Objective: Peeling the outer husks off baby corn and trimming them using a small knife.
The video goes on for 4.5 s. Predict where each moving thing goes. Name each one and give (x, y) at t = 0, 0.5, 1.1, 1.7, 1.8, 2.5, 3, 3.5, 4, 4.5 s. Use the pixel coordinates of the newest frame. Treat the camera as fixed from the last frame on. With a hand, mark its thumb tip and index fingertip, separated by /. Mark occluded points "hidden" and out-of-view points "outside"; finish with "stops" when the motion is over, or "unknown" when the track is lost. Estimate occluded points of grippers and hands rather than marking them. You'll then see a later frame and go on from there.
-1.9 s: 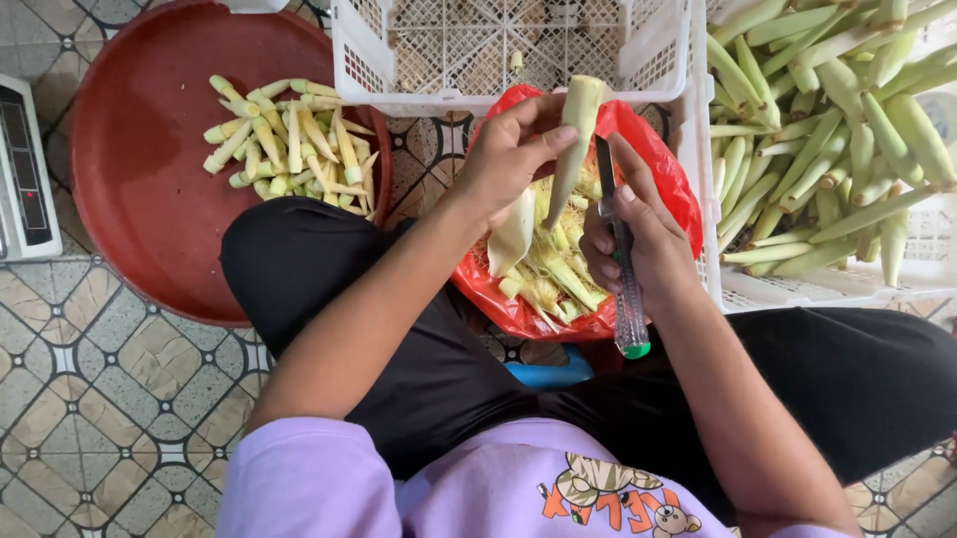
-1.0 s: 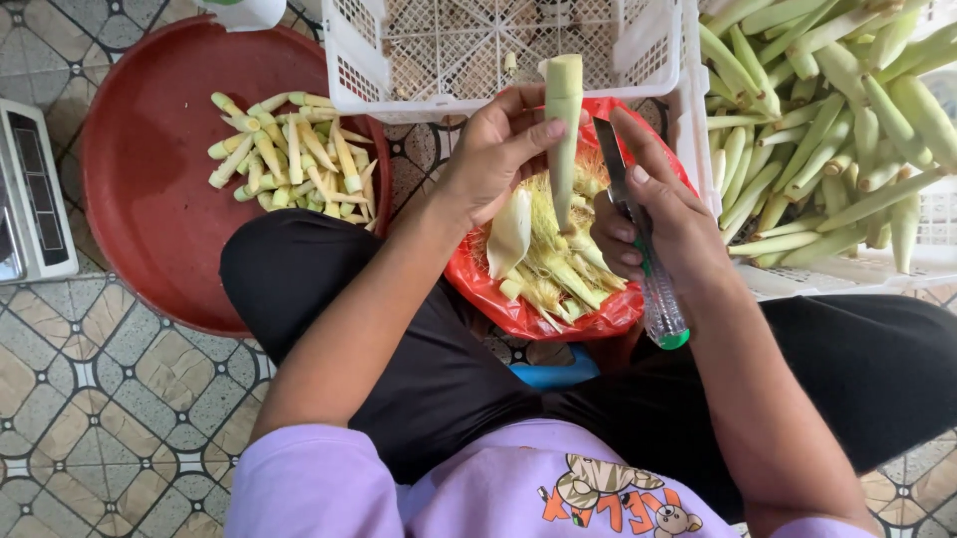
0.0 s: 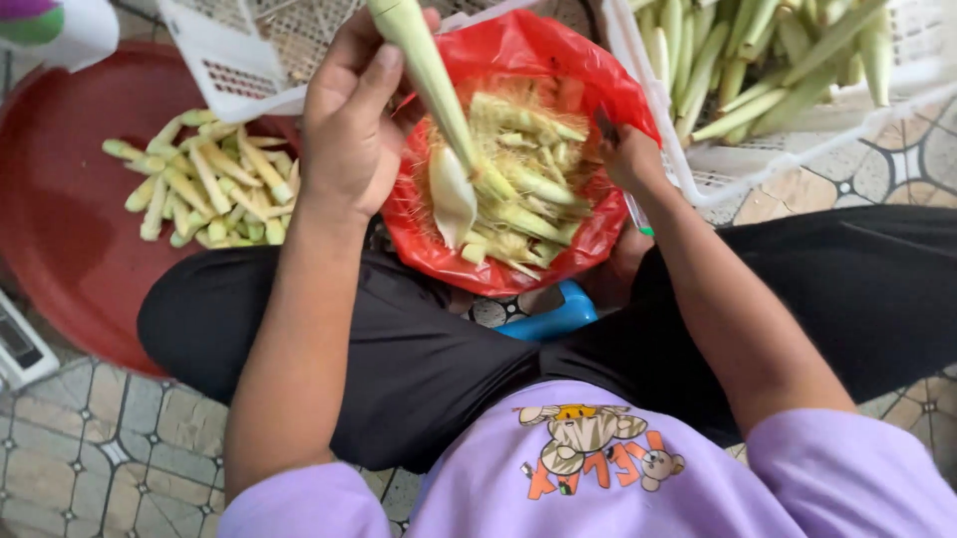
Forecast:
small knife with clear and green handle: (625, 176) hidden hidden hidden hidden hidden (574, 210) stops
slender baby corn ear: (429, 78) (486, 99) (489, 106) (485, 86) (475, 92) (477, 103) (461, 82) (455, 100) (479, 107) (473, 114)
left hand: (396, 55)/(401, 14) (490, 104)/(473, 53) (478, 89)/(470, 40) (497, 97)/(474, 34) (510, 101)/(471, 50) (496, 120)/(470, 36) (433, 77)/(418, 21) (478, 100)/(430, 72) (477, 111)/(463, 52) (472, 112)/(472, 29)
right hand: (605, 142)/(613, 147) (486, 126)/(500, 97) (515, 80)/(515, 84) (521, 95)/(527, 86) (519, 86)/(521, 57) (473, 135)/(487, 91) (549, 146)/(550, 145) (488, 117)/(496, 79) (518, 79)/(524, 79) (573, 32)/(589, 36)

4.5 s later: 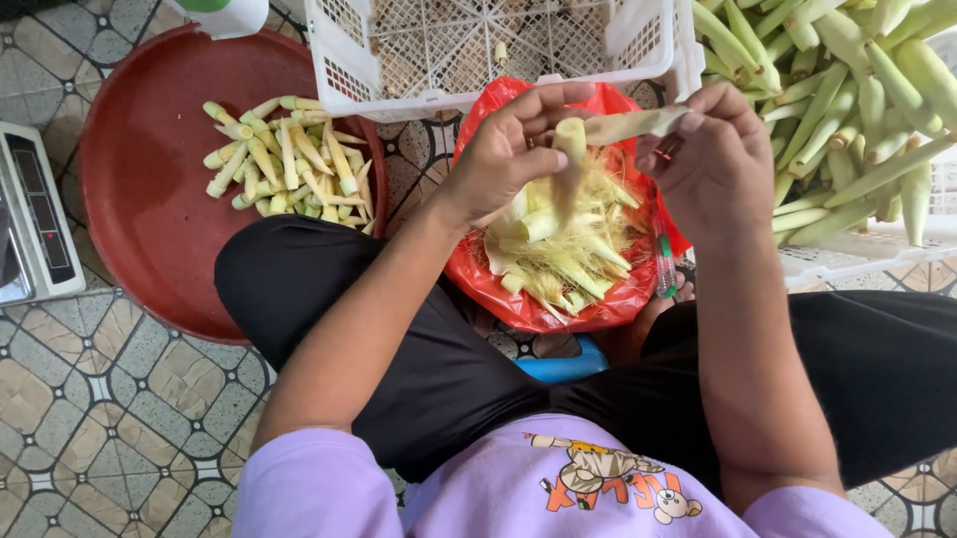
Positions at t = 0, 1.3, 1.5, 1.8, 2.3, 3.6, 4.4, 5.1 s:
slender baby corn ear: (568, 164) (582, 147) (591, 145) (598, 172) (588, 195) (626, 187) (612, 202) (635, 186)
left hand: (567, 162)/(590, 97) (577, 140)/(560, 141) (610, 193)/(571, 123) (573, 220)/(574, 180) (512, 156)/(496, 184) (596, 255)/(587, 126) (631, 224)/(571, 205) (605, 217)/(607, 190)
right hand: (676, 121)/(691, 127) (591, 160)/(589, 136) (612, 139)/(616, 133) (603, 153)/(625, 150) (607, 187)/(586, 159) (655, 154)/(644, 109) (613, 155)/(629, 141) (665, 136)/(650, 111)

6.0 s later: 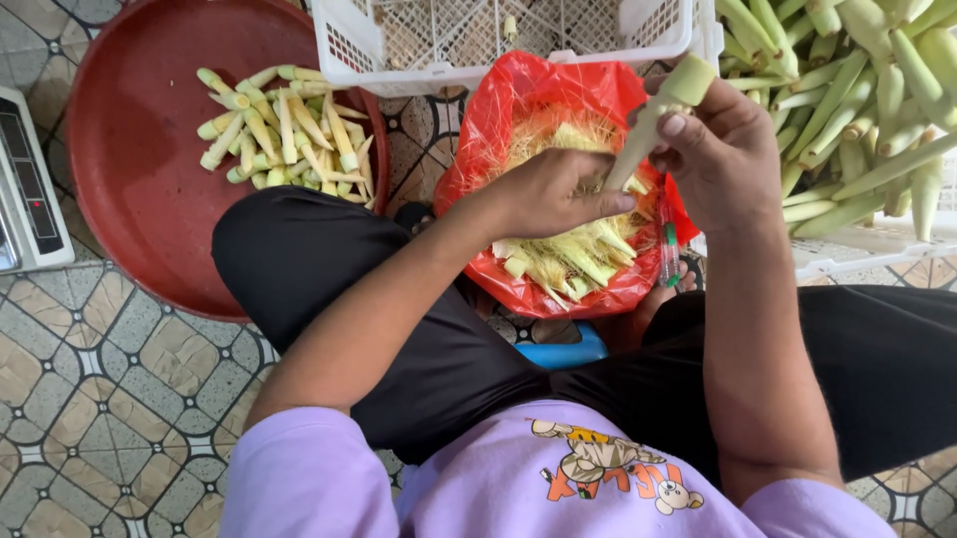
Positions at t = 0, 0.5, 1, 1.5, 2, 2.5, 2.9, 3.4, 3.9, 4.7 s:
slender baby corn ear: (649, 131) (742, 73) (567, 138) (447, 211) (293, 133) (304, 111) stops
plump baby corn ear: hidden hidden hidden hidden hidden hidden hidden (798, 96) (799, 103) (607, 137)
red plastic bag of husks: (562, 190) (562, 190) (562, 190) (562, 190) (562, 190) (581, 189) stops
left hand: (636, 204)/(631, 197) (614, 198)/(567, 221) (565, 193)/(551, 211) (432, 212)/(435, 195) (262, 146)/(272, 154) (518, 125)/(530, 122) (579, 196)/(573, 208) (568, 189)/(565, 196) (635, 177)/(640, 143) (626, 176)/(607, 150)
right hand: (660, 122)/(652, 93) (782, 49)/(766, 41) (567, 127)/(562, 112) (456, 240)/(463, 217) (491, 203)/(493, 226) (685, 110)/(668, 135) (766, 167)/(756, 154) (777, 111)/(809, 109) (814, 51)/(824, 47) (662, 230)/(682, 220)

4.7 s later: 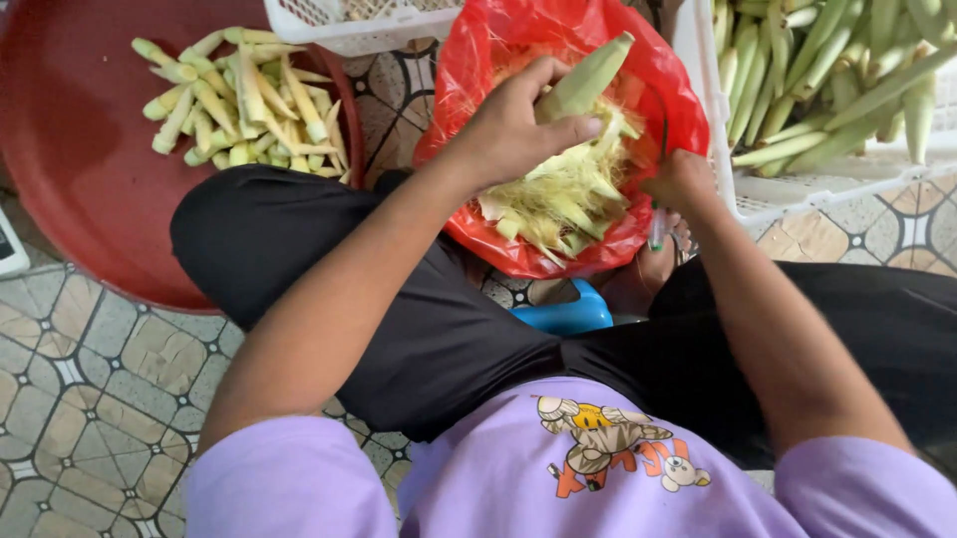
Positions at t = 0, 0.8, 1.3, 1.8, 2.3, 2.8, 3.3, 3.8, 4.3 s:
small knife with clear and green handle: (661, 187) (664, 168) (644, 155) (649, 145) (660, 165) (677, 179) (654, 169) (644, 163) (645, 152)
plump baby corn ear: (579, 85) (583, 84) (579, 74) (580, 85) (586, 82) (567, 78) (581, 61) (589, 54) (592, 49)
left hand: (602, 127)/(580, 100) (605, 116)/(604, 67) (596, 102)/(588, 38) (597, 123)/(605, 64) (594, 122)/(608, 77) (594, 103)/(569, 101) (583, 64)/(591, 65) (590, 61)/(569, 81) (606, 62)/outside
right hand: (642, 184)/(663, 172) (655, 145)/(641, 64) (630, 108)/(624, 66) (634, 107)/(626, 61) (633, 102)/(632, 60) (664, 108)/(654, 41) (650, 118)/(638, 35) (640, 100)/(642, 28) (640, 83)/(651, 9)

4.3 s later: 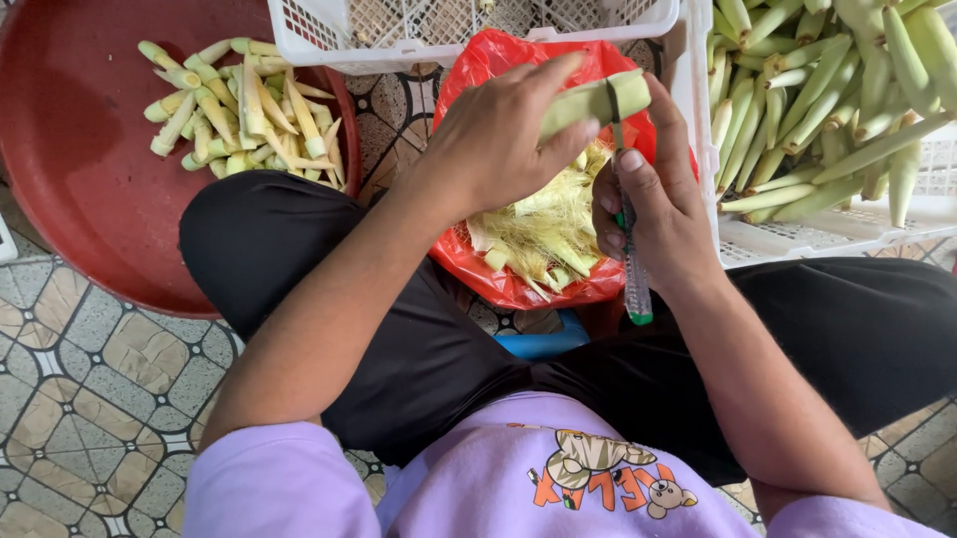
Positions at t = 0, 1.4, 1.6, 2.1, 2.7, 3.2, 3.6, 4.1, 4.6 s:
small knife with clear and green handle: (627, 214) (628, 203) (625, 195) (621, 206) (588, 226) (647, 201) (629, 210) (650, 247) (639, 254)
plump baby corn ear: (583, 108) (591, 96) (591, 87) (559, 47) (540, 27) (571, 47) (567, 48) (536, 59) (601, 106)
left hand: (595, 124)/(582, 54) (599, 112)/(594, 61) (592, 118)/(589, 69) (567, 84)/(562, 10) (545, 29)/outside (566, 61)/(566, 8) (567, 56)/(576, 24) (511, 28)/outside (590, 108)/(610, 69)
right hand: (625, 150)/(642, 77) (632, 150)/(664, 66) (632, 145)/(660, 59) (629, 146)/(639, 60) (578, 163)/(569, 103) (653, 137)/(621, 52) (631, 136)/(599, 70) (635, 203)/(632, 212) (598, 151)/(608, 118)

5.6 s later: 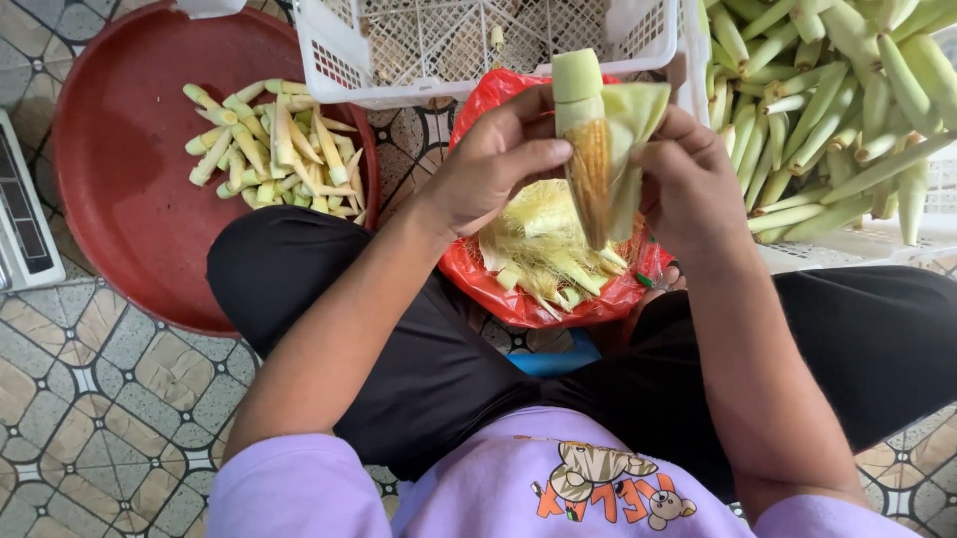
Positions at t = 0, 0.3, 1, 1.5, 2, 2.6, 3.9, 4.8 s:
plump baby corn ear: (585, 149) (563, 142) (574, 159) (579, 151) (580, 154) (564, 140) (607, 168) (612, 178)
left hand: (570, 152)/(586, 102) (585, 169)/(578, 110) (565, 161)/(583, 118) (559, 152)/(574, 117) (576, 165)/(585, 122) (564, 150)/(568, 112) (562, 216)/(556, 238) (600, 264)/(602, 107)
right hand: (627, 155)/(626, 142) (579, 174)/(592, 127) (644, 146)/(671, 132) (604, 184)/(596, 122) (620, 138)/(621, 127) (676, 106)/(688, 108) (613, 153)/(631, 138) (653, 158)/(628, 108)

